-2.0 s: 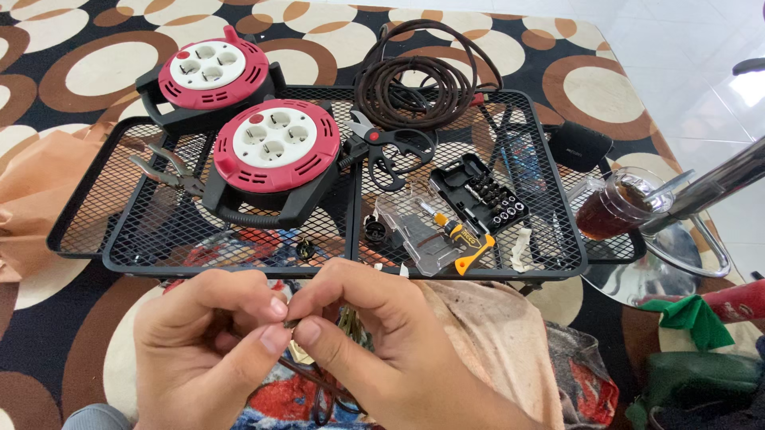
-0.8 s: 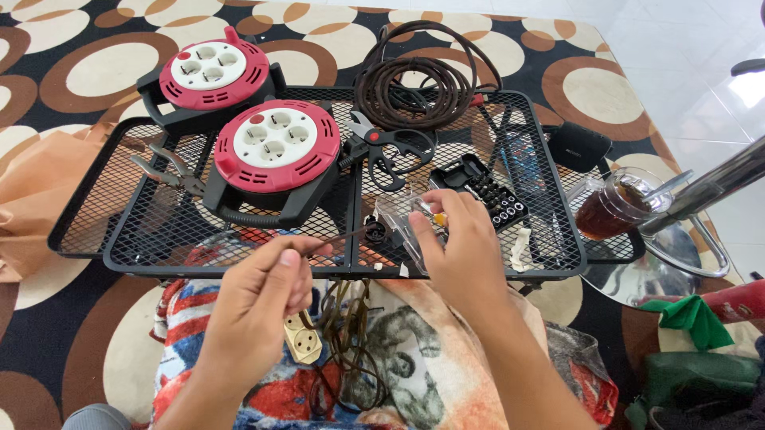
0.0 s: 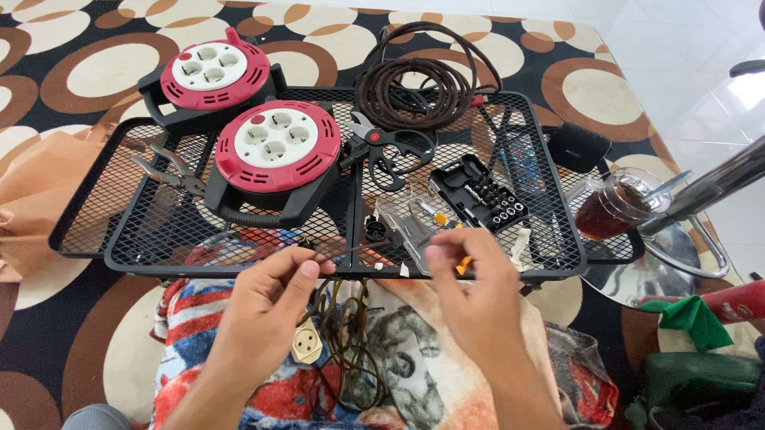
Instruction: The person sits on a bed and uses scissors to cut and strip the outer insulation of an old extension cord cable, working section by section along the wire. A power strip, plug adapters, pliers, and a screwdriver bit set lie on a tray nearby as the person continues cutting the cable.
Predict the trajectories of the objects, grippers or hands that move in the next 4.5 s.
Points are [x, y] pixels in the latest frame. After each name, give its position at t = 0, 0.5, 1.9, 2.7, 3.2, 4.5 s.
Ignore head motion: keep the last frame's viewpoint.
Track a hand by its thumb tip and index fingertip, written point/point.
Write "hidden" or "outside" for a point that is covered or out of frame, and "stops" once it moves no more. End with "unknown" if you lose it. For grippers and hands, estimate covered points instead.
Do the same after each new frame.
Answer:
black scissors with red pivot: [385, 146] [385, 146] [385, 146] [390, 124] [391, 278] [406, 263]
left hand: [316, 267]/[329, 272] [333, 273]/[346, 271] [282, 257]/[296, 249] [261, 241]/[277, 244] [316, 204]/[330, 209] [375, 209]/[382, 221]
right hand: [433, 251]/[438, 245] [452, 271]/[457, 262] [397, 196]/[402, 180] [386, 154]/[402, 122] [374, 296]/[374, 270] [389, 276]/[387, 252]

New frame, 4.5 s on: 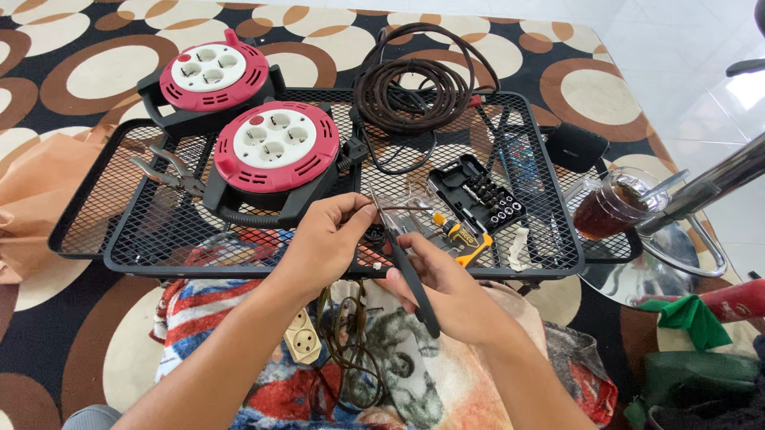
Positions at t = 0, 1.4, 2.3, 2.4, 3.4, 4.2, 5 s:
black scissors with red pivot: [404, 263] [408, 247] [410, 245] [410, 245] [413, 242] [418, 239] [421, 243]
left hand: [373, 209]/[381, 221] [384, 195]/[390, 209] [392, 198]/[396, 213] [393, 197]/[397, 214] [396, 197]/[400, 211] [406, 197]/[409, 209] [408, 204]/[407, 217]
right hand: [387, 275]/[385, 252] [394, 246]/[387, 245] [396, 242]/[392, 252] [397, 241]/[394, 252] [401, 240]/[398, 246] [410, 235]/[403, 243] [413, 239]/[402, 251]

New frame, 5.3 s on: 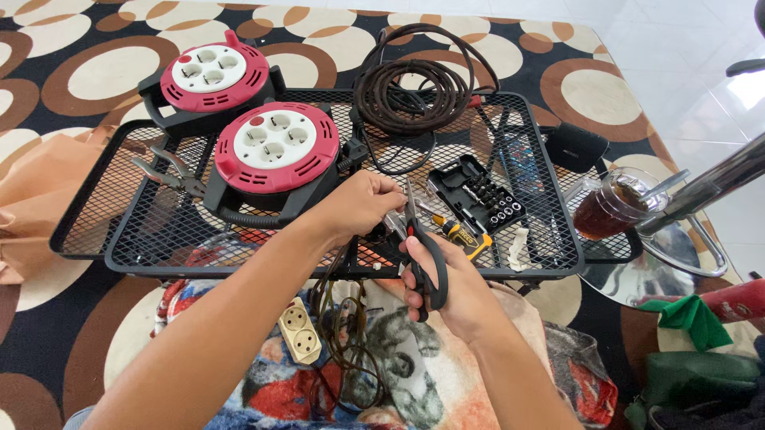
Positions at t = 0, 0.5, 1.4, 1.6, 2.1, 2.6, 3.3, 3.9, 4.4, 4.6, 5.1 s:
left hand: [406, 200]/[405, 211] [406, 202]/[406, 215] [406, 201]/[411, 212] [407, 203]/[409, 216] [412, 213]/[419, 222] [409, 205]/[411, 217] [399, 189]/[403, 199] [396, 196]/[388, 216] [391, 183]/[385, 204] [395, 188]/[388, 208] [385, 180]/[376, 199]
right hand: [413, 238]/[402, 249] [417, 246]/[404, 256] [419, 237]/[405, 249] [418, 246]/[405, 256] [423, 245]/[409, 259] [417, 253]/[404, 260] [453, 230]/[410, 243] [454, 228]/[402, 242] [448, 232]/[399, 239] stops

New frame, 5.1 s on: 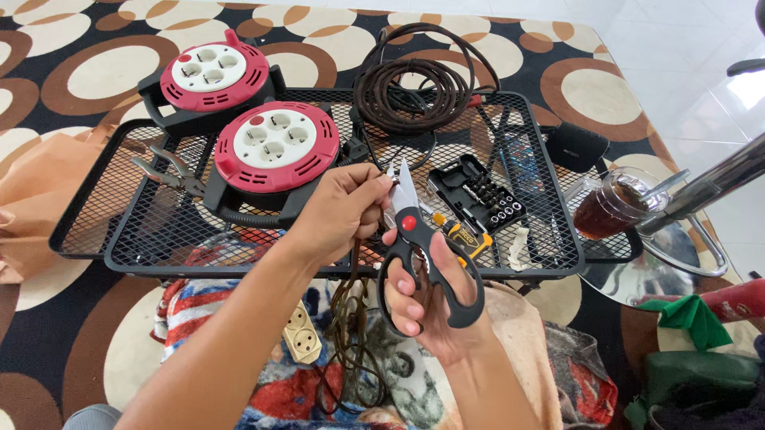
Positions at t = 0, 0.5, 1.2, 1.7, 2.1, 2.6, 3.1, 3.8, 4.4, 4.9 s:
black scissors with red pivot: [415, 235] [415, 229] [412, 227] [413, 227] [478, 203] [467, 245] [425, 248] [373, 227] [388, 239] [423, 236]
left hand: [385, 179]/[376, 199] [389, 185]/[382, 206] [388, 185]/[386, 205] [389, 184]/[387, 211] [347, 176]/[343, 198] [421, 173]/[419, 191] [360, 210]/[376, 226] [336, 246]/[355, 238] [330, 253]/[337, 255] [307, 246]/[315, 251]
right hand: [446, 233]/[392, 239] [448, 222]/[393, 232] [453, 221]/[390, 230] [456, 225]/[389, 232] [506, 213]/[453, 208] [458, 255]/[445, 247] [389, 267]/[406, 239] [340, 253]/[360, 217] [349, 254]/[372, 229] [384, 243]/[409, 225]

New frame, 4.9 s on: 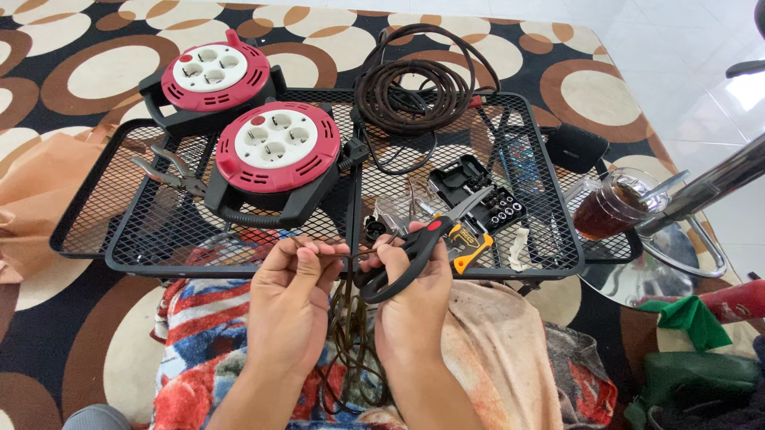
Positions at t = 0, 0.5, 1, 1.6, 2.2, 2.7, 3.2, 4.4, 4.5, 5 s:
black scissors with red pivot: [424, 236] [442, 237] [434, 231] [393, 269] [407, 249] [402, 239] [385, 301] [360, 305] stops
brown extension cord with cream power strip: [350, 325] [352, 320] [351, 323] [349, 325] [350, 325] [347, 325] [339, 328] [327, 329] stops
left hand: [308, 246]/[316, 251] [272, 236]/[278, 245] [272, 232]/[288, 237] [286, 228]/[293, 216] [307, 238]/[318, 216] [308, 231]/[308, 221] [308, 251]/[313, 240] [316, 248]/[320, 239] [315, 252]/[317, 241] [311, 254]/[316, 246]
right hand: [386, 243]/[410, 225] [404, 242]/[427, 223] [398, 239]/[419, 218] [373, 294]/[376, 250] [370, 275]/[384, 237] [368, 249]/[389, 219] [362, 331]/[360, 285] [338, 346]/[343, 278] [336, 346]/[343, 278] [339, 349]/[340, 289]

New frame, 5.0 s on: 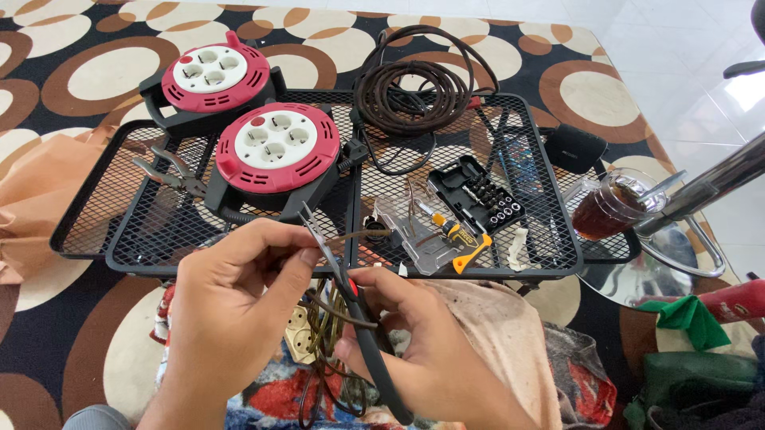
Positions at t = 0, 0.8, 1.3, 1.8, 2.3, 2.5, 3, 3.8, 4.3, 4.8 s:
black scissors with red pivot: [357, 307] [362, 310] [357, 310] [360, 313] [362, 315] [369, 308] [376, 270] [375, 239] [380, 247] [368, 235]
brown extension cord with cream power strip: [326, 328] [326, 328] [324, 328] [327, 328] [330, 330] [333, 328] [337, 322] stops
left hand: [310, 253]/[315, 246] [310, 254]/[320, 242] [306, 253]/[307, 240] [313, 257]/[316, 246] [318, 263]/[319, 253] [324, 251]/[327, 242] [325, 224]/[331, 219] [335, 191]/[340, 187] [332, 193]/[336, 186] [315, 183]/[323, 180]
right hand: [338, 348]/[339, 288] [345, 349]/[339, 287] [343, 355]/[353, 279] [340, 359]/[341, 287] [350, 353]/[342, 287] [358, 340]/[344, 280] [352, 300]/[342, 256] [352, 259]/[344, 233] [354, 270]/[348, 236] [346, 267]/[331, 226]

